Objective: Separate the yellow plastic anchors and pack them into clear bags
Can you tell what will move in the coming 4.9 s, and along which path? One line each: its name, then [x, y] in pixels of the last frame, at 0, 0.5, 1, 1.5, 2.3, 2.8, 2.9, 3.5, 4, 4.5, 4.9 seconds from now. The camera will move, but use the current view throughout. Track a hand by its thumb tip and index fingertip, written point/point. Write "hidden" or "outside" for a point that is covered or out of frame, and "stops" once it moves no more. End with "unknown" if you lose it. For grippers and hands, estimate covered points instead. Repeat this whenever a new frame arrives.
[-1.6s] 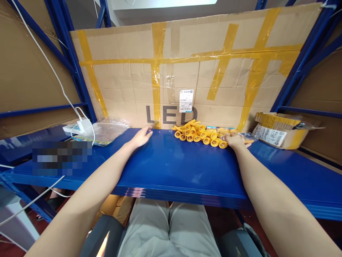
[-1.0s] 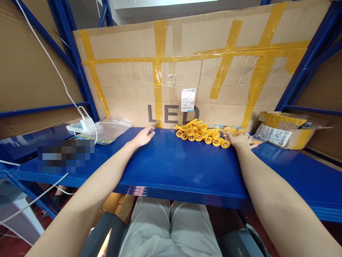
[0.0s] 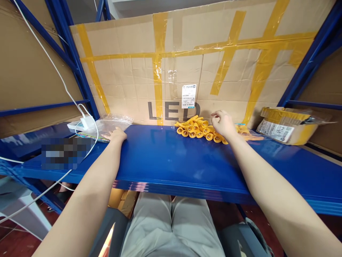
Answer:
clear plastic bag: [113, 127] [114, 126] [128, 109] [158, 130] [155, 132] [150, 132] [150, 132] [148, 134] [150, 133] [150, 134] [157, 135]
yellow plastic anchor: hidden hidden hidden hidden hidden [189, 124] [186, 124] [173, 136] [177, 140] [177, 137] [174, 139]
right hand: [214, 118]/[210, 117] [209, 121]/[204, 121] [209, 122]/[204, 121] [202, 122]/[198, 120] [189, 132]/[189, 129] [191, 129]/[191, 127] [192, 127]/[192, 124] [181, 141]/[178, 137] [182, 144]/[183, 142] [181, 140]/[181, 138] [177, 142]/[177, 142]

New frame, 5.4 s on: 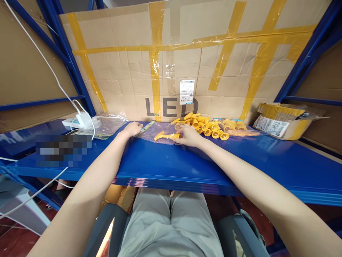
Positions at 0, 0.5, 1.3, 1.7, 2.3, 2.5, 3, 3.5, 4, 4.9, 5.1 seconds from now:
clear plastic bag: [158, 132] [162, 134] [163, 135] [164, 136] [158, 133] stops
yellow plastic anchor: [167, 136] [164, 137] [158, 139] [159, 140] [148, 139] stops
left hand: [143, 125]/[141, 130] [146, 128]/[148, 131] [150, 130]/[151, 131] [154, 133]/[157, 133] [142, 135]/[146, 128] [143, 129]/[146, 124] [153, 131]/[153, 128] [153, 131]/[153, 130] [153, 134]/[155, 132] stops

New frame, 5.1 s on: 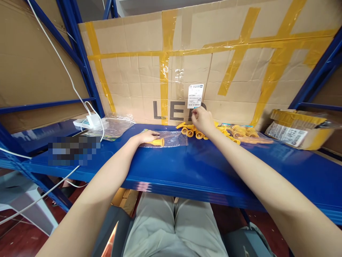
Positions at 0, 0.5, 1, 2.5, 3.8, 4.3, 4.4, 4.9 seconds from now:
yellow plastic anchor: [155, 142] [155, 142] [155, 142] [165, 147] [155, 143] stops
yellow plastic anchor: hidden [189, 142] [187, 142] [177, 138] [161, 135] stops
left hand: [160, 137]/[161, 135] [158, 137]/[159, 134] [158, 134]/[158, 132] [174, 137]/[172, 131] [163, 132]/[162, 132] stops
right hand: [194, 115]/[192, 114] [183, 132]/[178, 129] [192, 148]/[197, 147] [174, 142]/[174, 134] [185, 127]/[182, 128] [231, 120]/[231, 120] [230, 124]/[230, 125] [227, 137]/[225, 138]

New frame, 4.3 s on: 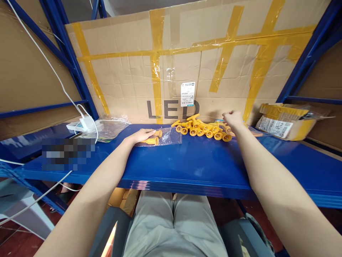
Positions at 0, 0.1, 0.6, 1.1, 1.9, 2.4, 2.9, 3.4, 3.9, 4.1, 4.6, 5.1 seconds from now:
yellow plastic anchor: [226, 136] [226, 136] [227, 137] [207, 135] [174, 133] [176, 137] [175, 136] [172, 135] [164, 133] stops
left hand: [157, 131]/[157, 131] [157, 131]/[157, 131] [157, 131]/[157, 132] [157, 131]/[157, 131] [157, 131]/[157, 132] [157, 132]/[157, 132] [159, 130]/[157, 135] [153, 127]/[152, 126] [153, 125]/[152, 126] [154, 124]/[154, 126] stops
right hand: [224, 116]/[223, 116] [223, 120]/[222, 121] [220, 133]/[219, 134] unknown

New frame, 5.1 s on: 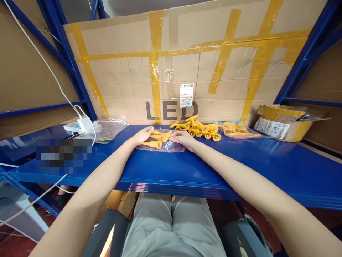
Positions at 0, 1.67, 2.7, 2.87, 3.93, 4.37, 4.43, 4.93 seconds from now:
yellow plastic anchor: [214, 129] [211, 125] [181, 138] [180, 139] [170, 137] [169, 135] [167, 137] [164, 139]
right hand: [170, 138]/[170, 137] [206, 122]/[210, 122] [179, 142]/[174, 138] [182, 142]/[180, 139] [176, 140]/[175, 140] [172, 139]/[172, 138] [171, 141]/[170, 138] [169, 144]/[168, 141]

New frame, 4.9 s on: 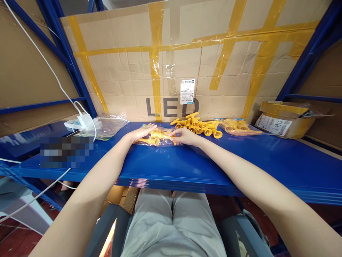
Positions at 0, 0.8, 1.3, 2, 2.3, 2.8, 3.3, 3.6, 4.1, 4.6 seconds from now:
yellow plastic anchor: [164, 136] [159, 133] [158, 132] [154, 130] stops
yellow plastic anchor: [217, 133] [217, 133] [217, 133] [217, 133] [217, 133] [217, 133] [217, 121] [217, 114] [205, 113] [182, 134]
right hand: [169, 140]/[168, 137] [169, 142]/[167, 141] [169, 142]/[167, 142] [192, 117]/[189, 118] [214, 124]/[215, 123] [213, 133]/[212, 133] unknown

